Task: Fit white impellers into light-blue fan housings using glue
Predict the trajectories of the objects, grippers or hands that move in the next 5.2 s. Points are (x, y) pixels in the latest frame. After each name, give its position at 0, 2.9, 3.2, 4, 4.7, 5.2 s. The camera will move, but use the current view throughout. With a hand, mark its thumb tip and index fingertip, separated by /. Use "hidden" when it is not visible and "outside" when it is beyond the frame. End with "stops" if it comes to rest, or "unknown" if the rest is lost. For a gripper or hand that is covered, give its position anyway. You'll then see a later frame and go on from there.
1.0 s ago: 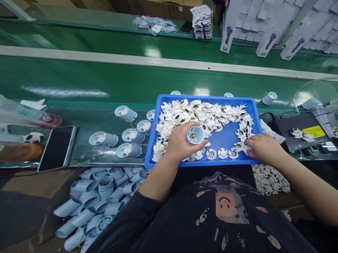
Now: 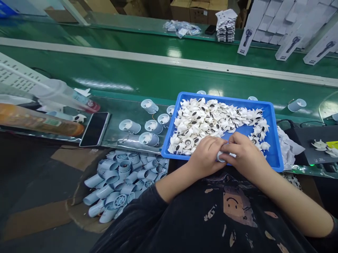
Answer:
translucent glue bottle: hidden outside outside (332, 147) stops
light-blue fan housing: hidden (239, 165) (254, 179) (195, 130) (196, 131) (191, 130)
left hand: (226, 155)/(229, 146) (251, 177)/(252, 154) (270, 187)/(268, 167) (209, 134)/(200, 122) (209, 135)/(201, 123) (207, 140)/(190, 121)

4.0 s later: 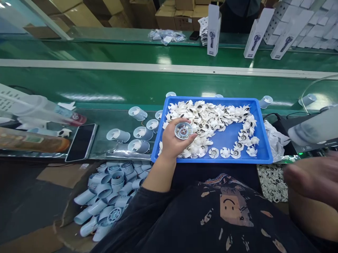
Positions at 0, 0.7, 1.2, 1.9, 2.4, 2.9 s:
light-blue fan housing: (183, 131) (184, 131) (178, 131) (178, 144) (202, 155) (201, 154)
white impeller: (225, 153) (225, 153) (225, 153) (225, 152) (213, 147) (204, 149)
left hand: (197, 133)/(188, 122) (197, 134)/(188, 123) (195, 139)/(176, 122) (190, 152)/(177, 133) (214, 163)/(208, 144) (209, 157)/(206, 144)
right hand: (257, 142)/(253, 137) (248, 135)/(246, 136) (222, 142)/(222, 140) (222, 140)/(223, 139) (216, 151)/(213, 145) (202, 154)/(200, 152)

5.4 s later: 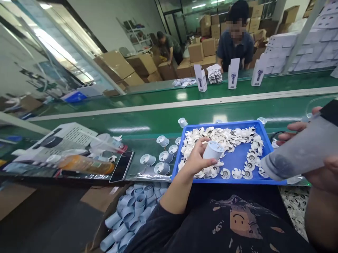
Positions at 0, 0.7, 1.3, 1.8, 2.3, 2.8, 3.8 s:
translucent glue bottle: hidden (307, 145) (291, 143) (290, 140) (299, 148) hidden hidden
light-blue fan housing: (213, 151) (210, 149) (247, 183) (232, 166) (199, 150) (202, 149) (215, 173)
white impeller: hidden hidden hidden hidden (232, 170) (231, 171) (217, 167)
left hand: (215, 162)/(209, 141) (208, 150)/(211, 140) (259, 187)/(254, 175) (237, 174)/(234, 159) (211, 152)/(202, 143) (211, 152)/(201, 142) (221, 180)/(221, 163)

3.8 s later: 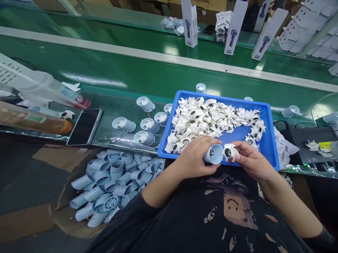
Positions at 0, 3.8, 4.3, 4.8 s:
light-blue fan housing: hidden (224, 151) (256, 170) (237, 146)
left hand: (219, 162)/(222, 145) (220, 160)/(233, 141) (273, 179)/(265, 164) (242, 154)/(247, 128)

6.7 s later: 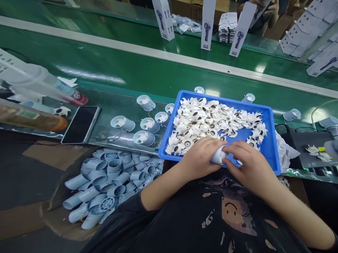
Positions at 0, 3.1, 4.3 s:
translucent glue bottle: (333, 148) (321, 130) (326, 149)
light-blue fan housing: hidden (239, 164) (201, 133)
left hand: (222, 160)/(228, 146) (250, 180)/(252, 153) (217, 139)/(208, 124)

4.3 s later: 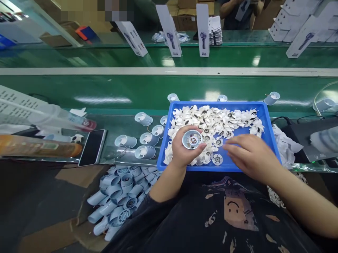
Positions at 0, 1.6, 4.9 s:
translucent glue bottle: (325, 139) hidden (308, 145)
light-blue fan housing: (192, 140) (216, 157) hidden
left hand: (208, 144)/(198, 130) (225, 160)/(223, 149) (226, 180)/(223, 149)
right hand: (227, 154)/(221, 149) (225, 159)/(220, 154) outside

